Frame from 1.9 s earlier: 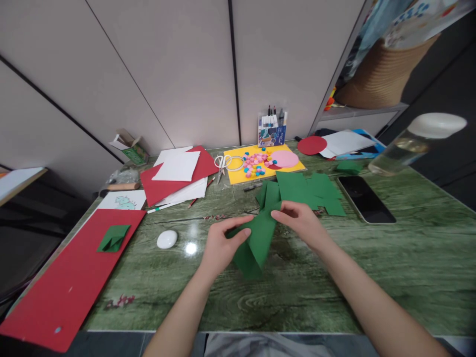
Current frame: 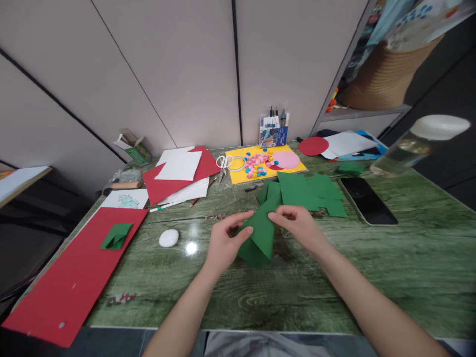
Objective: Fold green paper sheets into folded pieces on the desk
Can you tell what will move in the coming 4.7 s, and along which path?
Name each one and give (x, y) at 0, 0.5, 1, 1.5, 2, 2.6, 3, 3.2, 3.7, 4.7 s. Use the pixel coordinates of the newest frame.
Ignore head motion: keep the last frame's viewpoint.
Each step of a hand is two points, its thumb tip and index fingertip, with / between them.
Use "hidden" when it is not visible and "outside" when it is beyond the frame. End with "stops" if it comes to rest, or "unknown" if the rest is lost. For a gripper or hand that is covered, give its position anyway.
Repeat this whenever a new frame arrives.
green paper sheet: (259, 237) (260, 238) (266, 242) (264, 254) (267, 255) (268, 254) (270, 255) (270, 254) (267, 250) (258, 238)
left hand: (252, 228)/(253, 214) (252, 229)/(254, 216) (257, 239)/(264, 236) (260, 241)/(269, 228) (261, 241)/(261, 209) (262, 244)/(258, 205) (262, 248)/(258, 207) (262, 247)/(257, 207) (258, 241)/(253, 202) (245, 228)/(235, 192)
right hand: (269, 214)/(282, 226) (270, 214)/(281, 225) (274, 214)/(281, 224) (264, 229)/(270, 237) (264, 230)/(271, 239) (265, 228)/(273, 237) (265, 227)/(274, 237) (265, 228)/(274, 236) (266, 227)/(276, 235) (271, 228)/(280, 233)

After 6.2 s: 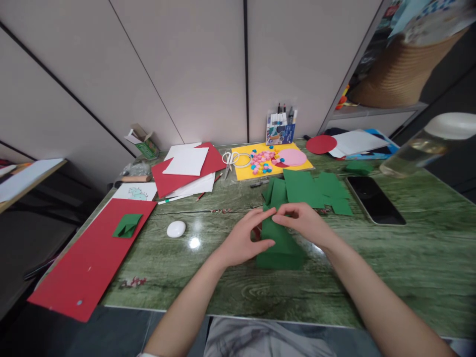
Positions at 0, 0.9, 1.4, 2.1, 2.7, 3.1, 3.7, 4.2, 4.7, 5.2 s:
left hand: (274, 244)/(277, 210) (262, 222)/(260, 218) (260, 220)/(255, 225) (256, 214)/(250, 227) (263, 222)/(256, 230) (263, 219)/(261, 223) (264, 229)/(268, 210) (268, 238)/(268, 206) (270, 241)/(269, 204) (269, 241)/(267, 202)
right hand: (273, 217)/(280, 225) (265, 228)/(269, 233) (265, 230)/(268, 234) (263, 232)/(268, 237) (264, 230)/(268, 235) (264, 227)/(267, 233) (267, 219)/(270, 227) (269, 216)/(276, 226) (271, 214)/(278, 225) (271, 218)/(281, 226)

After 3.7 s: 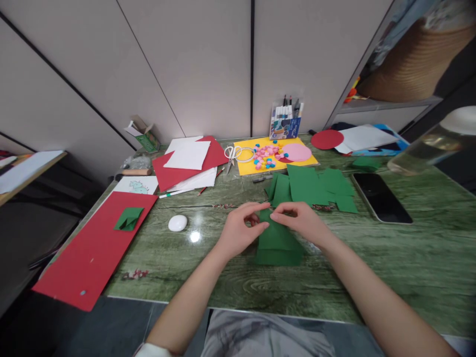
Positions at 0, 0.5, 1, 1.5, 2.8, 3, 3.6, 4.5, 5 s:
green paper sheet: (277, 242) (283, 245) (281, 243) (280, 240) (269, 228) (262, 221) (264, 219) (263, 225) (276, 240)
left hand: (267, 225)/(271, 206) (272, 234)/(272, 202) (273, 237)/(274, 200) (272, 237)/(271, 197) (260, 218)/(261, 192) (252, 212)/(251, 186) (252, 213)/(250, 186) (258, 217)/(261, 199) (269, 229)/(272, 208)
right hand: (271, 215)/(274, 223) (272, 212)/(279, 222) (274, 210)/(282, 221) (275, 214)/(284, 222) (276, 216)/(279, 221) (277, 216)/(281, 220) (280, 215)/(285, 220) (277, 217)/(279, 220) (274, 219)/(279, 224)

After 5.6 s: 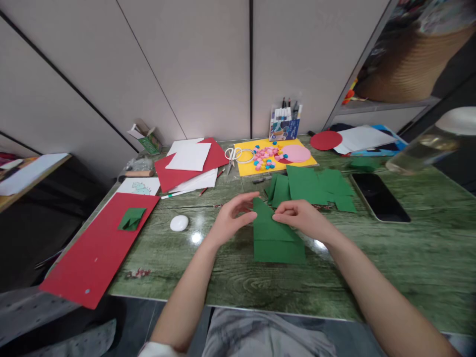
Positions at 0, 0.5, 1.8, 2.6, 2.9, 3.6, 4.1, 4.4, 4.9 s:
green paper sheet: (274, 236) (277, 241) (272, 240) (266, 237) (265, 234) (244, 213) (258, 215) (261, 204) (264, 206)
left hand: (257, 214)/(259, 194) (269, 226)/(273, 206) (254, 208)/(255, 191) (261, 216)/(258, 194) (256, 214)/(254, 190) (234, 198)/(227, 177) (245, 202)/(245, 188) (258, 218)/(256, 197) (255, 211)/(254, 205)
right hand: (274, 217)/(279, 223) (271, 211)/(277, 219) (270, 216)/(275, 223) (269, 217)/(275, 223) (270, 216)/(275, 223) (277, 216)/(279, 222) (272, 216)/(270, 204) (278, 207)/(276, 199) (280, 205)/(278, 200)

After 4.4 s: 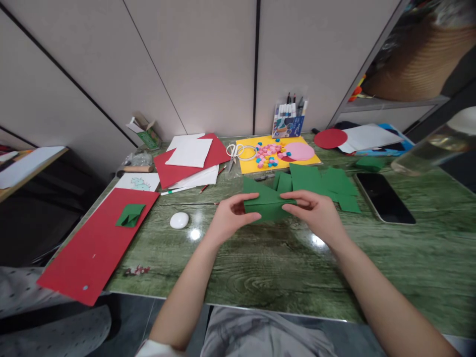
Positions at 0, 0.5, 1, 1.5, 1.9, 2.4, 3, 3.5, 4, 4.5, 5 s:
green paper sheet: (265, 202) (268, 205) (265, 212) (265, 212) (270, 233) (274, 212) (273, 213) (274, 213) (277, 217) stops
left hand: (261, 217)/(259, 196) (258, 209)/(257, 204) (257, 206)/(257, 200) (257, 208)/(259, 200) (267, 226)/(271, 208) (228, 185)/(246, 185) (272, 220)/(268, 201) (270, 220)/(268, 204) (271, 223)/(273, 208) stops
right hand: (282, 206)/(280, 198) (284, 204)/(282, 198) (285, 204)/(282, 201) (285, 206)/(283, 202) (276, 223)/(272, 220) (282, 206)/(288, 207) (279, 206)/(287, 210) (278, 208)/(287, 213) (284, 203)/(288, 210) stops

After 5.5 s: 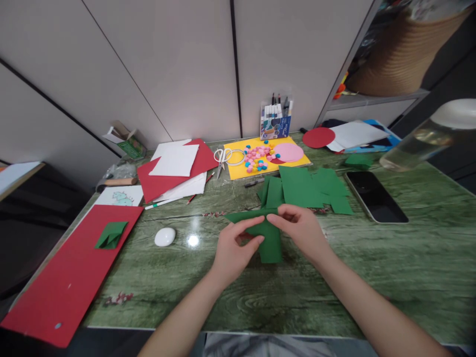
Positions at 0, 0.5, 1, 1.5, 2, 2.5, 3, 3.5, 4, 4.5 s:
right hand: (268, 216)/(284, 225) (271, 212)/(277, 221) (272, 210)/(278, 222) (271, 210)/(273, 220) (270, 211)/(274, 220) (271, 210)/(276, 222) (268, 218)/(279, 226) (270, 214)/(278, 224) (271, 214)/(277, 222) (274, 211)/(281, 223)

